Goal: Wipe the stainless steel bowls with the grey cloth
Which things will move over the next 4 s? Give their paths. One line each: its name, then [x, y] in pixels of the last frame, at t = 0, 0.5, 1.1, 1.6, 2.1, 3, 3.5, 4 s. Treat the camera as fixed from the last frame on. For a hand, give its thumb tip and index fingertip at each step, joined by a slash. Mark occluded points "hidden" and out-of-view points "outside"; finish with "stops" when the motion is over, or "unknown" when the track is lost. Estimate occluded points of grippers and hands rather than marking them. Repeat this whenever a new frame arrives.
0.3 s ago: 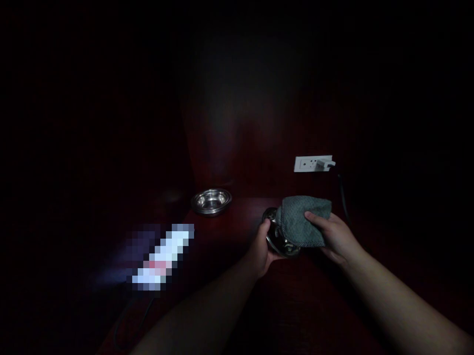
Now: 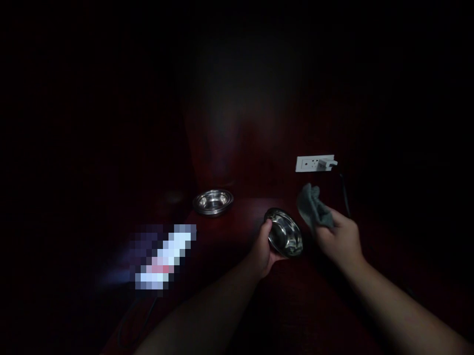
stainless steel bowl: [284, 233] [283, 230] [283, 232] [286, 234] [287, 238] [290, 238] [294, 241] [292, 237]
grey cloth: [313, 209] [287, 231] [287, 233] [288, 242] [285, 233] [290, 250] [296, 239] [301, 230]
left hand: [269, 219]/[286, 222] [273, 220]/[283, 221] [275, 222]/[279, 219] [277, 224]/[283, 224] [280, 225]/[285, 222] [281, 227]/[285, 225] [285, 230]/[288, 223] [280, 225]/[284, 221]
right hand: [309, 218]/[302, 208] [288, 248]/[271, 235] [287, 248]/[273, 240] [279, 246]/[283, 256] [285, 242]/[275, 234] [292, 257]/[285, 258] [284, 239]/[287, 236] [297, 223]/[298, 220]

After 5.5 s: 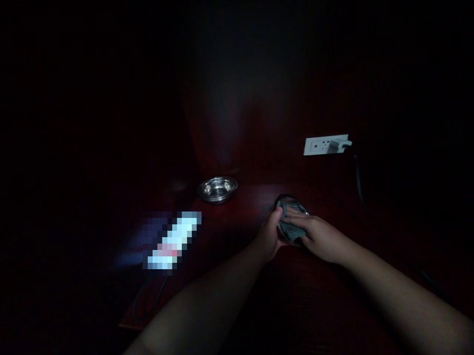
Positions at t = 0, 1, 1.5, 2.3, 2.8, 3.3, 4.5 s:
grey cloth: [292, 225] [295, 231] [295, 223] [292, 226] [293, 232] [290, 220] [302, 217]
left hand: [280, 206]/[292, 208] [280, 206]/[299, 215] [283, 208]/[296, 210] [277, 206]/[295, 212] [276, 205]/[299, 214] [280, 207]/[291, 208] [283, 210]/[290, 207]
right hand: [305, 235]/[277, 223] [298, 236]/[296, 242] [305, 228]/[285, 217] [306, 234]/[286, 235] [295, 237]/[285, 237] [298, 231]/[279, 217] [296, 212]/[296, 204]

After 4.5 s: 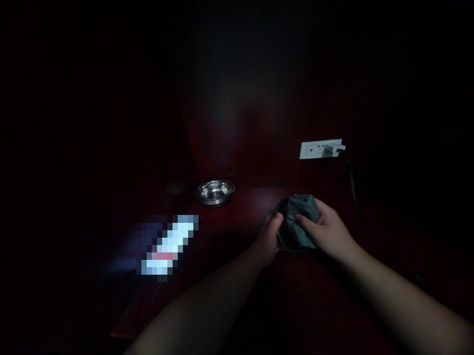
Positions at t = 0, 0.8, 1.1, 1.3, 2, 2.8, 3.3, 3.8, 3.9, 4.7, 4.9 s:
grey cloth: [299, 220] [289, 227] [294, 239] [293, 231] [294, 244] [296, 242] [294, 228] [298, 238] [298, 235] stops
left hand: [280, 213]/[287, 210] [280, 211]/[285, 209] [280, 213]/[294, 219] [281, 212]/[293, 217] [282, 214]/[292, 216] [281, 212]/[292, 214] [282, 212]/[285, 209] [284, 213]/[288, 210] [285, 213]/[288, 210] [285, 216]/[291, 213] [285, 216]/[292, 213]
right hand: [293, 215]/[293, 207] [295, 236]/[284, 232] [286, 243]/[284, 243] [287, 237]/[283, 232] [295, 245]/[286, 247] [299, 242]/[288, 245] [305, 233]/[284, 224] [290, 240]/[289, 238] [285, 237]/[287, 234] [284, 237]/[285, 230] [284, 238]/[285, 230]

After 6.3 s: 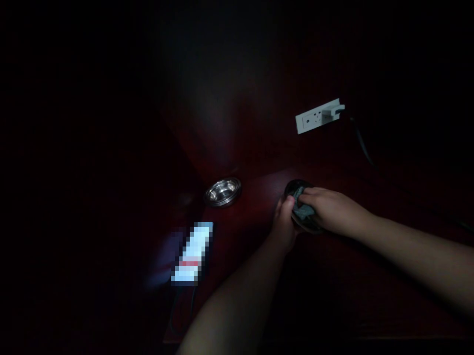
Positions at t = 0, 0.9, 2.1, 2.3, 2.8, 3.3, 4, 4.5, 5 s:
stainless steel bowl: [302, 206] [307, 205] [306, 205] [308, 206] [311, 207] [305, 204] [311, 205] stops
grey cloth: [302, 208] [305, 216] [304, 206] [305, 212] [315, 200] [314, 179] [311, 218] [310, 201] [337, 168]
left hand: [291, 195]/[299, 193] [285, 193]/[310, 197] [289, 194]/[303, 193] [291, 195]/[303, 193] [292, 196]/[304, 192] [286, 193]/[306, 194] [292, 195]/[308, 196] [294, 194]/[308, 193] [293, 193]/[308, 191]
right hand: [309, 210]/[298, 208] [303, 223]/[300, 223] [311, 214]/[300, 212] [307, 220]/[300, 217] [307, 191]/[306, 192] [324, 191]/[309, 184] [307, 224]/[300, 224] [320, 207]/[310, 202] [334, 182]/[329, 169]

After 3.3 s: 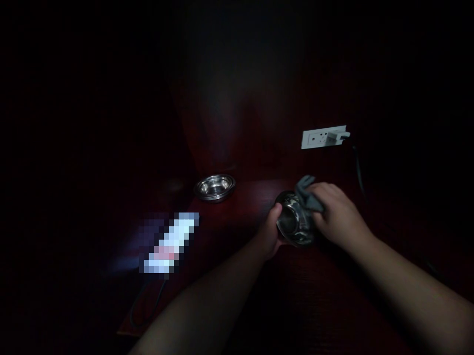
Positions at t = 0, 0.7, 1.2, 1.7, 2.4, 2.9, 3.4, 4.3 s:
grey cloth: [309, 195] [297, 232] [299, 216] [332, 190] [298, 228] [303, 228] [329, 200] [294, 225]
right hand: [315, 209]/[303, 199] [292, 237]/[285, 236] [307, 224]/[299, 217] [326, 203]/[325, 190] [293, 235]/[291, 238] [293, 216]/[290, 214] [327, 184]/[329, 185] [294, 232]/[291, 232]

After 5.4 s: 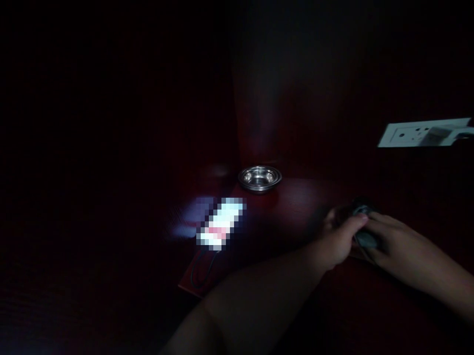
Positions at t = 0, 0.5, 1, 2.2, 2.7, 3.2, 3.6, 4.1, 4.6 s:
stainless steel bowl: [359, 227] [360, 225] [365, 234] [341, 211] [348, 217] [356, 223] [359, 230] [364, 221] [361, 227]
grey cloth: [366, 232] [380, 249] hidden [424, 210] [372, 213] [381, 228] [387, 231] [380, 228] [382, 231]
left hand: [367, 216]/[357, 209] [362, 213]/[351, 204] [368, 216]/[361, 206] [326, 197]/[330, 196] [334, 204]/[348, 207] [339, 206]/[364, 213] [340, 205]/[366, 219] [369, 222]/[348, 196] [354, 227]/[351, 197]
right hand: [357, 240]/[347, 231] [361, 246]/[366, 239] unknown

